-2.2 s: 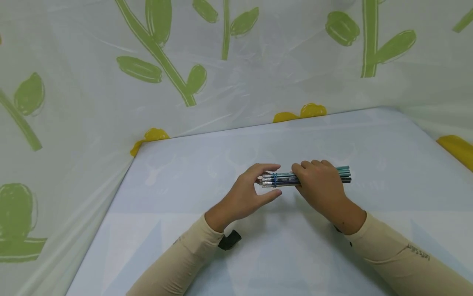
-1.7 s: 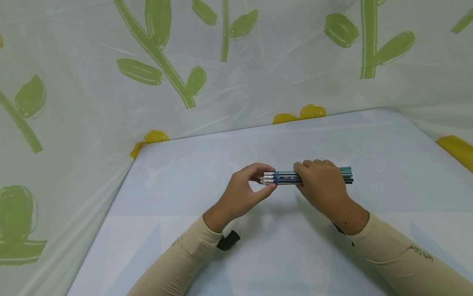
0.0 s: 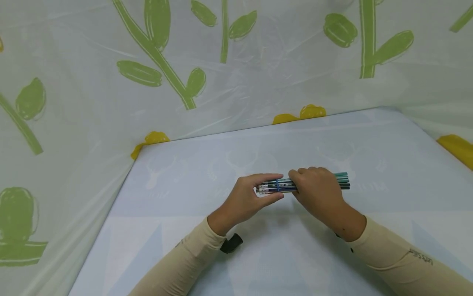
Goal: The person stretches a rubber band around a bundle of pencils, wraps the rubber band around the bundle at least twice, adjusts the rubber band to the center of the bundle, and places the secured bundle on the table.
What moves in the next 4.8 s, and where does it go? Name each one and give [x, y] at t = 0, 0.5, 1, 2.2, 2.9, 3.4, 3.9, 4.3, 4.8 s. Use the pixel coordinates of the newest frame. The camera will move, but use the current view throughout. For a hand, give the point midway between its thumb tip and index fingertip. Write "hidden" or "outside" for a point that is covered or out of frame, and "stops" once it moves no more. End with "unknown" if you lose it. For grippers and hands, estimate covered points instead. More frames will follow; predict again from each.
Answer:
bundle of pencils: [303, 183] [301, 184] [300, 183] [294, 176] [296, 175] [295, 175] [294, 176] [293, 180] [292, 181]
blue rubber band: [277, 186] [276, 188] [275, 186] [268, 178] [270, 177] [271, 176] [270, 177] [272, 182] [273, 183]
left hand: [282, 188] [284, 189] [282, 188] [275, 181] [267, 180] [270, 179] [273, 180] [276, 185] [278, 185]
right hand: [293, 186] [291, 185] [291, 184] [298, 176] [302, 175] [302, 177] [298, 177] [296, 182] [295, 181]

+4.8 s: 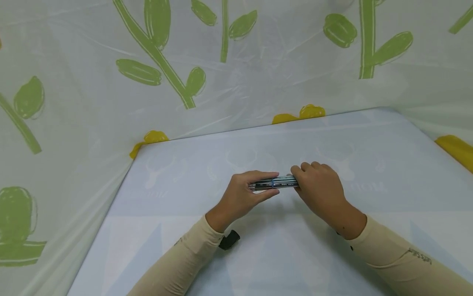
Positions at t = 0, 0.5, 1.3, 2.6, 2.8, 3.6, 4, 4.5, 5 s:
bundle of pencils: [292, 181] [293, 177] [291, 182] [287, 185] [287, 183] [284, 188] [283, 190] stops
blue rubber band: [273, 183] [274, 179] [274, 184] [275, 186] [277, 184] [278, 189] [278, 190] stops
left hand: [278, 185] [270, 181] [277, 186] [278, 189] [273, 187] [280, 191] [282, 193] stops
right hand: [295, 181] [298, 178] [294, 181] [293, 183] [295, 182] [292, 185] [291, 186] stops

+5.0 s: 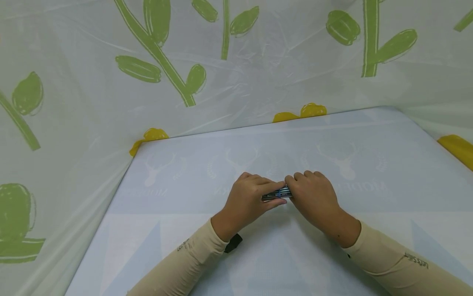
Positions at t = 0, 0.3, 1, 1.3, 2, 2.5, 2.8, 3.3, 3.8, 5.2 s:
bundle of pencils: [284, 192] [284, 190] [285, 189] [284, 191] [285, 187] [285, 185] [285, 185] [284, 187] [281, 189] [278, 199]
blue rubber band: [279, 193] [279, 191] [281, 189] [282, 191] [283, 187] [285, 185] [286, 185] [284, 187] [281, 189] [279, 199]
left hand: [284, 195] [283, 191] [279, 191] [282, 193] [280, 190] [275, 187] [271, 186] [266, 189] [263, 192] [261, 202]
right hand: [291, 189] [292, 187] [294, 188] [292, 188] [293, 186] [296, 184] [296, 185] [297, 188] [295, 192] [289, 201]

